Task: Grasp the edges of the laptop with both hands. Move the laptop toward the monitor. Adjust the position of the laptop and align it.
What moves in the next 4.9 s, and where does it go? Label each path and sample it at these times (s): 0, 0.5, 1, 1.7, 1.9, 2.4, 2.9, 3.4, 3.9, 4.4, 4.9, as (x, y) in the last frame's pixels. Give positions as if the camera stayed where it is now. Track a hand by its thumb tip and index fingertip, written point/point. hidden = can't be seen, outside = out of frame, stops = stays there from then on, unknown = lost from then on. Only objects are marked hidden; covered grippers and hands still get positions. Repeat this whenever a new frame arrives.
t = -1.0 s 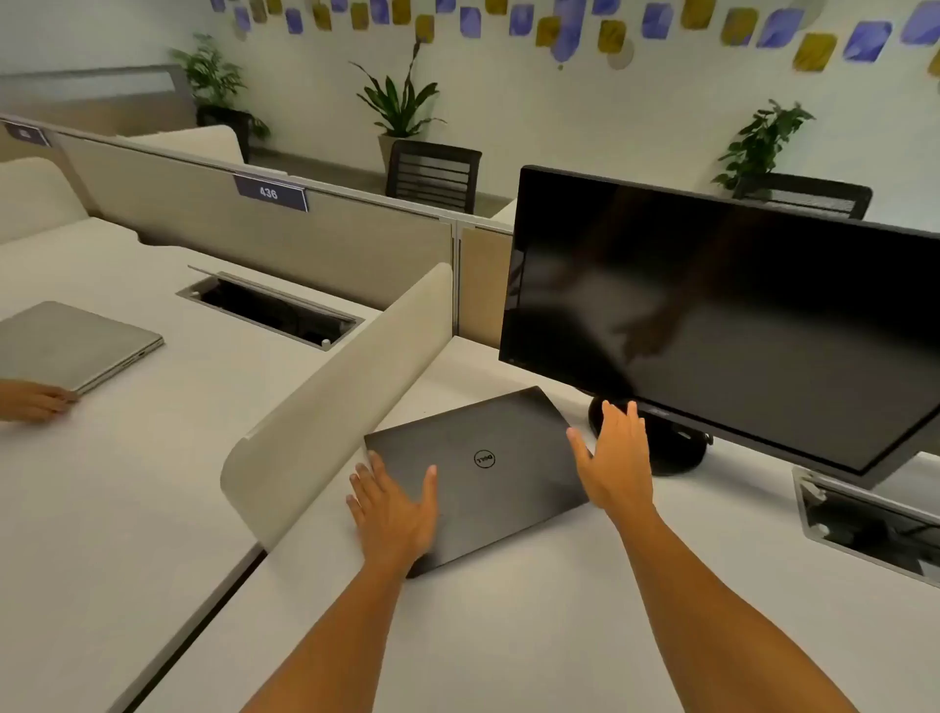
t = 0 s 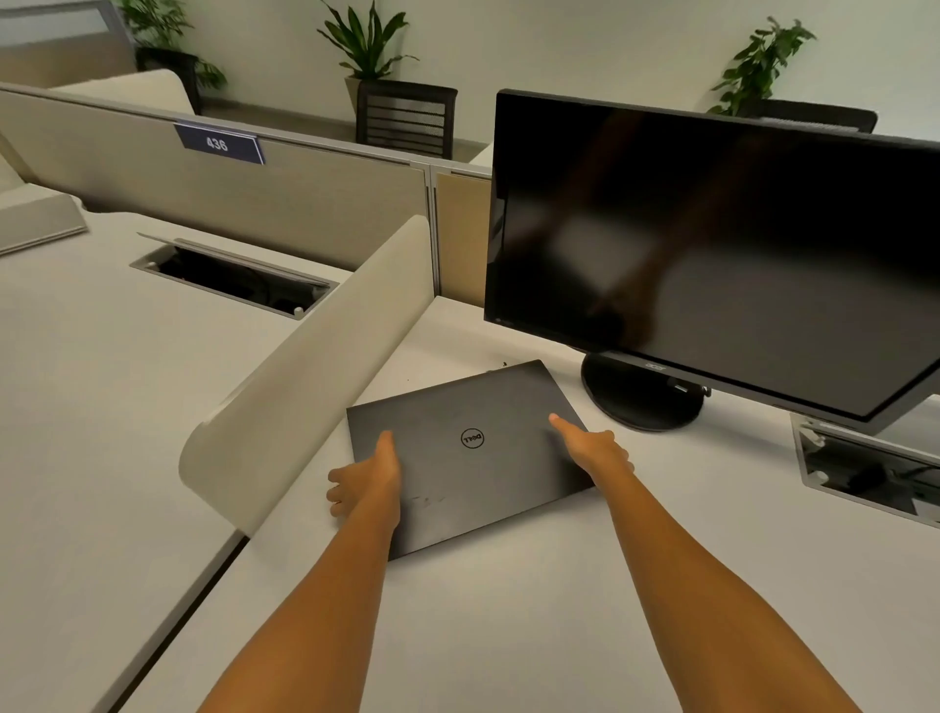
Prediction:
dark gray Dell laptop: (473, 450) (493, 492) (550, 577) outside outside outside outside outside outside outside outside
left hand: (386, 437)/(350, 477) (417, 451)/(377, 493) (477, 518)/(444, 524) outside/(473, 675) outside/(467, 680) outside/(471, 580) outside/(475, 583) outside/(482, 575) (561, 689)/(498, 574) (519, 697)/(470, 576) outside/(462, 605)
right hand: (553, 419)/(602, 437) (596, 465)/(618, 508) (698, 572)/(718, 647) outside outside (754, 677)/(797, 662) (664, 662)/(766, 607) (667, 678)/(779, 643) outside/(795, 690) outside outside

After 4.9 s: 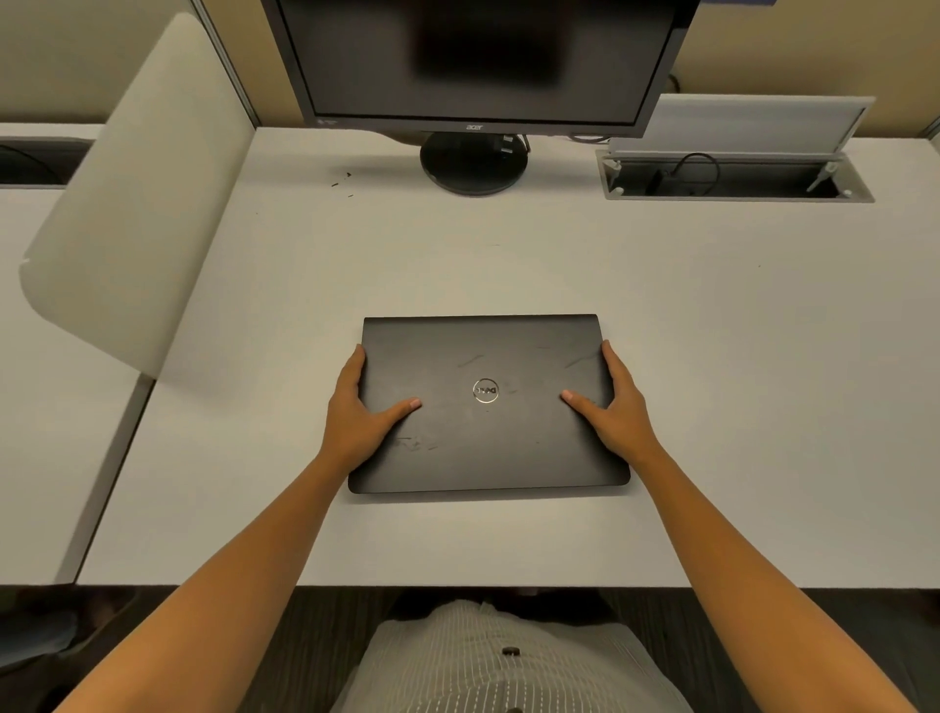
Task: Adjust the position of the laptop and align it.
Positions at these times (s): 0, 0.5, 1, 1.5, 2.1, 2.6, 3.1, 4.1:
dark gray Dell laptop: (486, 401) (489, 417) (489, 424) (489, 431) stops
left hand: (416, 401)/(359, 348) (416, 417)/(359, 365) (417, 421)/(358, 368) (416, 426)/(360, 371) (417, 429)/(360, 373) (416, 429)/(359, 375) (416, 429)/(359, 375) (420, 428)/(384, 377)
right hand: (567, 392)/(606, 344) (571, 407)/(610, 358) (572, 413)/(611, 364) (574, 421)/(614, 373) (576, 427)/(616, 378) (576, 426)/(616, 376) (577, 425)/(615, 376) (569, 427)/(607, 375)

